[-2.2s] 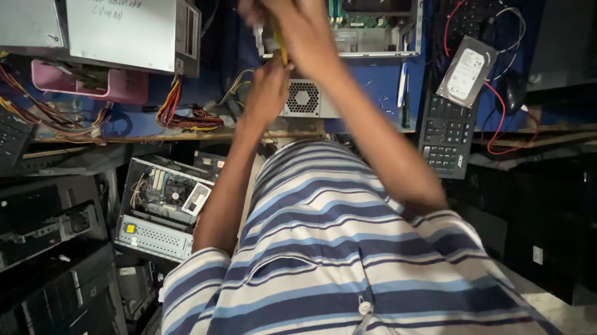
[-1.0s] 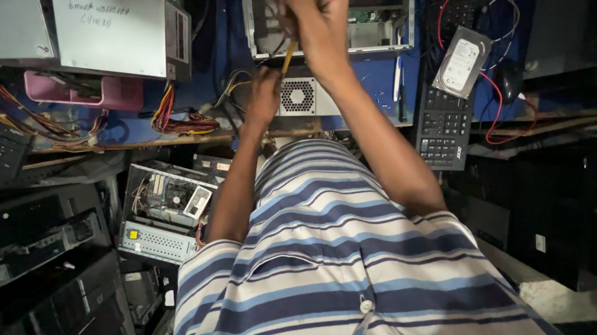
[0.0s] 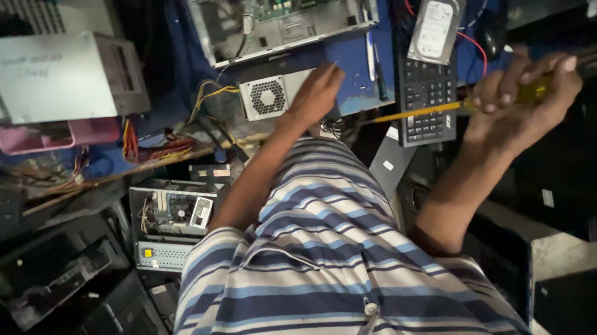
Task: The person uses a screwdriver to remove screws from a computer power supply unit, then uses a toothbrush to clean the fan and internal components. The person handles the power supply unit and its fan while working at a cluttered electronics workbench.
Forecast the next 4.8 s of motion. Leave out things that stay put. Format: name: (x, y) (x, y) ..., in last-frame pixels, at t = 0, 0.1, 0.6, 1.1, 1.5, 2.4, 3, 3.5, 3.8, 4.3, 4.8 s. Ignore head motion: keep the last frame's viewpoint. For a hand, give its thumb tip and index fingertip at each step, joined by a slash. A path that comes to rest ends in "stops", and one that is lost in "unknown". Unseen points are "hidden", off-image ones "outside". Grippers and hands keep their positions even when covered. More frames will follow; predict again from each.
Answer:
yellow long screwdriver: (462, 105) (477, 115) (486, 111) (269, 93) (186, 129) (168, 128) (155, 127) (161, 107) hidden hidden hidden
left hand: (330, 87)/(340, 73) (353, 89)/(365, 80) (343, 70)/(349, 63) (262, 116)/(258, 95) (222, 132)/(214, 128) (228, 133)/(228, 123) (239, 139)/(235, 128) (240, 137)/(228, 119) (237, 134)/(239, 125) (236, 138)/(238, 124) (236, 141)/(234, 125)
right hand: (575, 66)/(531, 83) (588, 82)/(543, 97) (585, 82)/(540, 104) (294, 41)/(288, 59) (154, 95)/(169, 110) (137, 142)/(173, 134) (139, 147)/(147, 141) (122, 127)/(144, 131) (144, 151)/(176, 143) (137, 159)/(172, 158) (156, 144)/(180, 141)

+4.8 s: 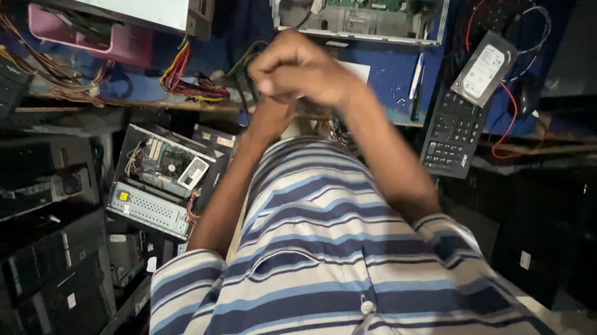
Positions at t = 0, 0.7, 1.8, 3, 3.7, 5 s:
yellow long screwdriver: hidden (288, 59) (302, 64) (276, 65) (281, 44) (277, 40)
left hand: (298, 105)/(304, 88) (295, 93)/(296, 84) (297, 97)/(298, 92) (291, 99)/(281, 85) (291, 78)/(296, 67) (297, 87)/(292, 82)
right hand: (265, 73)/(279, 80) (269, 56)/(264, 59) (290, 63)/(293, 66) (247, 84)/(264, 68) (258, 68)/(281, 32) (234, 48)/(257, 58)

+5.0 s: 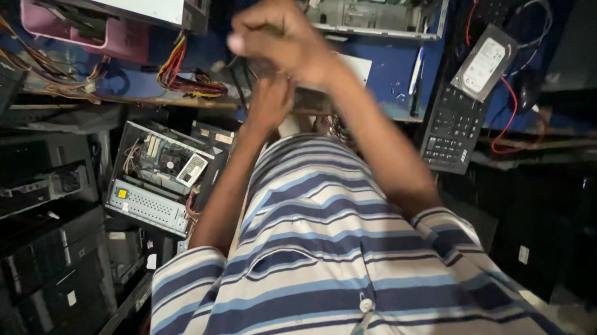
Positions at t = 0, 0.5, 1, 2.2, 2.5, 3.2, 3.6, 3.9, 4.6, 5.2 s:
yellow long screwdriver: (272, 33) (272, 47) (271, 60) (273, 24) (276, 26) (295, 32) (269, 34) (284, 52) hidden hidden
left hand: (295, 82)/(290, 77) (291, 91)/(293, 75) (298, 93)/(297, 68) (293, 90)/(294, 76) (297, 76)/(293, 69) (294, 83)/(296, 64) (293, 80)/(294, 71) (294, 73)/(295, 55) (287, 87)/(281, 72) (285, 83)/(279, 58)
right hand: (228, 43)/(252, 52) (232, 48)/(261, 63) (255, 73)/(249, 76) (237, 37)/(259, 34) (236, 45)/(253, 39) (256, 22)/(264, 25) (229, 39)/(249, 41) (253, 50)/(268, 36) (284, 56)/(292, 12) (284, 62)/(296, 20)

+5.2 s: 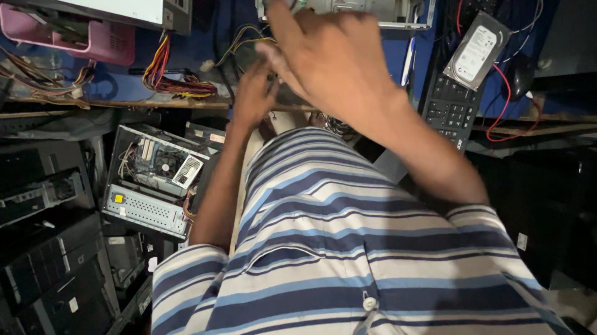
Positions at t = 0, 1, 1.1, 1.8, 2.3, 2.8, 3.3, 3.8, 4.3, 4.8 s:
yellow long screwdriver: hidden (280, 45) (291, 41) (341, 34) (449, 74) (357, 97) (368, 90) (382, 96) (391, 100) (392, 101)
silver power supply casing: (330, 62) (330, 62) (330, 62) (330, 62) (330, 62) (318, 65) (312, 62) (326, 66) (335, 71) (336, 71)
honeycomb fan grille plate: (304, 67) (304, 67) (304, 67) (304, 67) (304, 67) (302, 63) (296, 60) (311, 65) (322, 70) (322, 70)
left hand: (277, 80)/(270, 56) (288, 78)/(281, 66) (283, 81)/(278, 63) (280, 86)/(281, 75) (280, 84)/(280, 75) (271, 76)/(273, 72) (276, 93)/(276, 87) (278, 89)/(277, 80) (302, 88)/(299, 89) (307, 86)/(301, 89)
right hand: (275, 55)/(284, 12) (273, 59)/(279, 11) (281, 54)/(290, 18) (344, 39)/(363, 10) outside/(487, 17) (313, 85)/(324, 56) (302, 91)/(309, 41) (317, 97)/(326, 41) (327, 100)/(331, 47) (325, 103)/(330, 43)

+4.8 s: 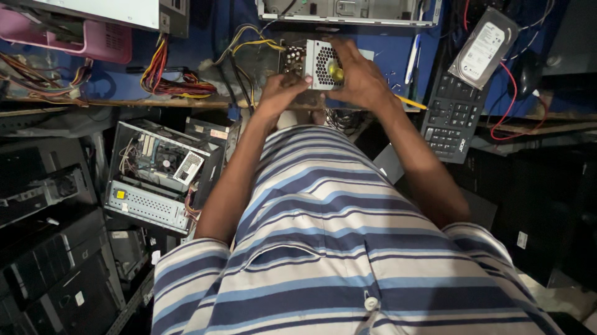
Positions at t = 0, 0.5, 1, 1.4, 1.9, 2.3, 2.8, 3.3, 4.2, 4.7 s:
yellow long screwdriver: (396, 97) (383, 115) (444, 111) (442, 109) (449, 109) (444, 108) (432, 99) (417, 89) (519, 117) (517, 85)
left hand: (310, 82)/(304, 84) (308, 79)/(304, 84) (309, 80)/(305, 85) (309, 81)/(304, 86) (309, 80)/(305, 85) (310, 81)/(305, 85) (307, 79)/(304, 86) (295, 87)/(287, 78) (312, 88)/(320, 40) (313, 88)/(324, 38)
right hand: (328, 98)/(333, 37) (422, 89)/(400, 101) (588, 137)/(520, 129) (583, 126)/(516, 123) outside/(531, 123) (586, 121)/(519, 118) (585, 103)/(523, 96) (558, 85)/(497, 81) outside/(583, 144) outside

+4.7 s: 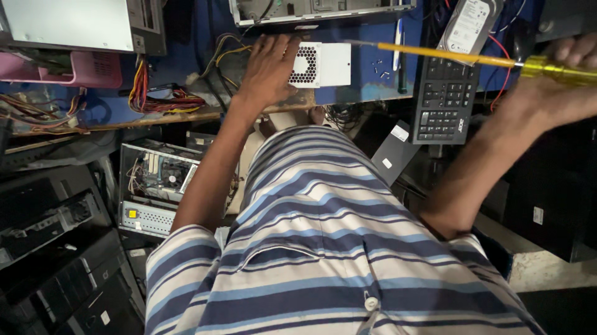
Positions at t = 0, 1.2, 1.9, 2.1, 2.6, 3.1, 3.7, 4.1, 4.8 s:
yellow long screwdriver: (494, 61) outside outside stops
left hand: (291, 90)/(294, 39) (294, 88)/(292, 36) (285, 91)/(284, 53) (276, 93)/(275, 76) (276, 91)/(276, 85) (273, 91)/(272, 74) (275, 91)/(276, 83) (276, 95)/(282, 77) (280, 90)/(280, 80)
right hand: outside/(584, 78) outside/(445, 9) (310, 77)/(308, 66) (315, 77)/(326, 62) (318, 76)/(326, 66) (300, 92)/(294, 39) (317, 76)/(326, 29) outside (421, 3)/(429, 0)

